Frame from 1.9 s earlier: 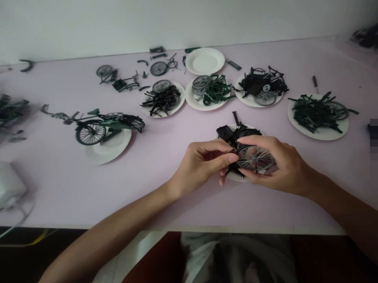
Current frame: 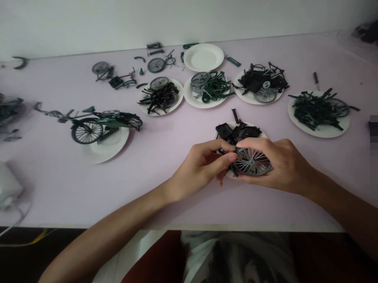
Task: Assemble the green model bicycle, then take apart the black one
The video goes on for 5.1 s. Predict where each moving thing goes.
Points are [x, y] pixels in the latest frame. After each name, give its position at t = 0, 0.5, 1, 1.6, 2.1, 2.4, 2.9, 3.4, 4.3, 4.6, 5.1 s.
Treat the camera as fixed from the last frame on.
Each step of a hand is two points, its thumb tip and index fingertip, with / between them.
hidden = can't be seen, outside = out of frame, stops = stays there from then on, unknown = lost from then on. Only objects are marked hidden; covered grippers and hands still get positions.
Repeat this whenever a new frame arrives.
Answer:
spoked model bicycle wheel: [252, 161] [251, 160] [246, 160] [246, 158] [244, 163] [247, 154] [247, 163] [248, 163] [284, 131] [283, 128] [272, 133]
left hand: [240, 155]/[236, 161] [244, 161]/[236, 161] [241, 154]/[230, 154] [236, 151]/[227, 170] [233, 151]/[224, 171] [234, 154]/[224, 167] [235, 159]/[224, 170] [241, 169]/[226, 170] [229, 152]/[231, 151] [227, 153]/[241, 146] [232, 160]/[236, 157]
right hand: [237, 171]/[236, 148] [236, 172]/[238, 148] [240, 176]/[234, 143] [231, 174]/[240, 139] [238, 183]/[229, 146] [236, 173]/[237, 137] [236, 181]/[233, 148] [238, 183]/[231, 151] [264, 140]/[264, 110] [271, 128]/[264, 123] [256, 129]/[255, 130]

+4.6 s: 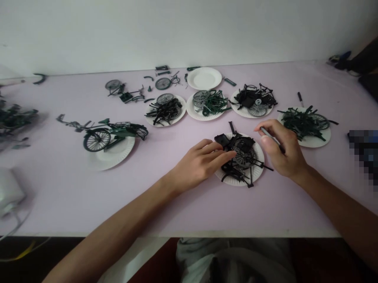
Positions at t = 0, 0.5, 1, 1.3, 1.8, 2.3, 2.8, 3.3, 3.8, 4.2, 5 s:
spoked model bicycle wheel: [270, 138] [262, 142] [264, 139] [268, 137] [267, 139] [256, 143] [248, 153] [245, 159] [243, 165] [242, 169] [244, 168]
curved black tire segment: hidden hidden hidden [225, 147] [214, 131] [214, 138] [224, 150] [229, 155] [228, 156] hidden hidden
left hand: [224, 159]/[236, 154] [228, 166]/[232, 163] [225, 163]/[235, 165] [216, 154]/[231, 152] [208, 136]/[218, 129] [219, 142]/[213, 140] [231, 154]/[219, 152] [241, 164]/[232, 159] [238, 162]/[229, 160] [238, 166]/[229, 163] [237, 160]/[230, 167]
right hand: [260, 137]/[255, 133] [249, 139]/[248, 139] [251, 135]/[250, 135] [254, 130]/[253, 135] [248, 142]/[263, 136] [243, 146]/[254, 147] [239, 159]/[238, 143] [237, 167]/[232, 145] [233, 181]/[228, 148] [234, 182]/[226, 151] [235, 185]/[229, 154]

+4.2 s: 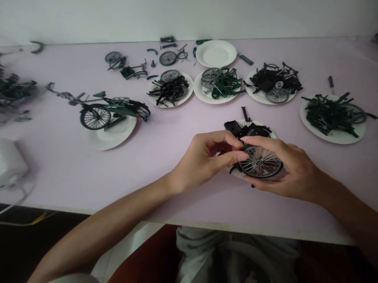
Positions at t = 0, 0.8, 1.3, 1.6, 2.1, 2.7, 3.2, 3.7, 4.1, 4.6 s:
spoked model bicycle wheel: [260, 162] [262, 161] [261, 162] [262, 162] [263, 164] [264, 163] [264, 164] [266, 168] [266, 169] [267, 157]
left hand: [258, 159]/[243, 154] [255, 151]/[243, 158] [253, 152]/[242, 157] [255, 151]/[242, 159] [256, 154]/[243, 161] [257, 157]/[244, 161] [260, 159]/[244, 163] [263, 163]/[244, 169] [260, 165]/[247, 168] [258, 162]/[242, 159]
right hand: [245, 176]/[242, 139] [246, 179]/[244, 144] [246, 177]/[245, 142] [247, 179]/[245, 143] [249, 181]/[244, 146] [250, 183]/[244, 147] [251, 184]/[242, 144] [254, 187]/[244, 151] [254, 188]/[245, 150] [251, 179]/[256, 131]

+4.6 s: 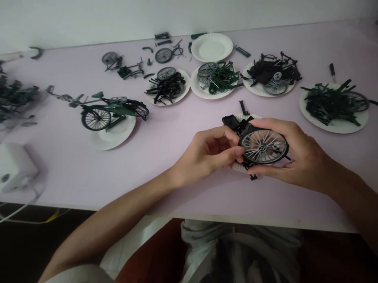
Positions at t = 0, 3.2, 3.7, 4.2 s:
spoked model bicycle wheel: [263, 148] [278, 135] [275, 133] [269, 139]
right hand: [249, 171]/[252, 122] [264, 145]/[265, 121] [258, 149]/[265, 104] [252, 153]/[255, 118]

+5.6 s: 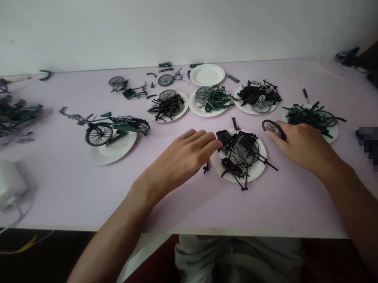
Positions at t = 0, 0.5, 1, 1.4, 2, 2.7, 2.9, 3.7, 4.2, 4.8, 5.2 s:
curved black tire segment: hidden hidden hidden [261, 135] [256, 134] [248, 140] [247, 141] [247, 143] stops
left hand: [213, 149]/[221, 149] [217, 152]/[227, 150] [234, 164]/[238, 165] [235, 164]/[239, 163] [234, 160]/[249, 153] [232, 153]/[241, 135] [233, 155]/[245, 138] [236, 156]/[245, 139] stops
right hand: [268, 133]/[273, 136] [285, 138]/[267, 130] [245, 163]/[244, 160] [267, 144]/[271, 150] [268, 141]/[270, 146] [253, 149]/[254, 152] [251, 151]/[252, 152] [251, 151]/[252, 154] [252, 152]/[253, 156] [252, 152]/[253, 156] [248, 156]/[247, 150]

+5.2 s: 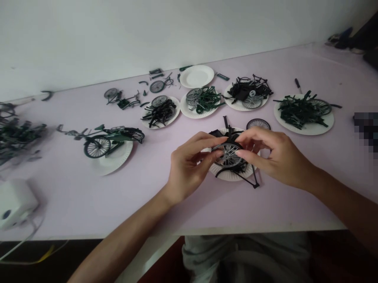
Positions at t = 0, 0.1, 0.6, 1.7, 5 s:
spoked model bicycle wheel: [228, 155] [228, 155] [230, 156] [230, 163] [193, 140]
left hand: [224, 155]/[230, 139] [224, 154]/[230, 140] [226, 155]/[229, 141] [243, 178]/[235, 148] [205, 153]/[194, 130]
right hand: [236, 155]/[235, 148] [232, 159]/[230, 147] [232, 155]/[225, 148] [230, 161]/[238, 166] unknown

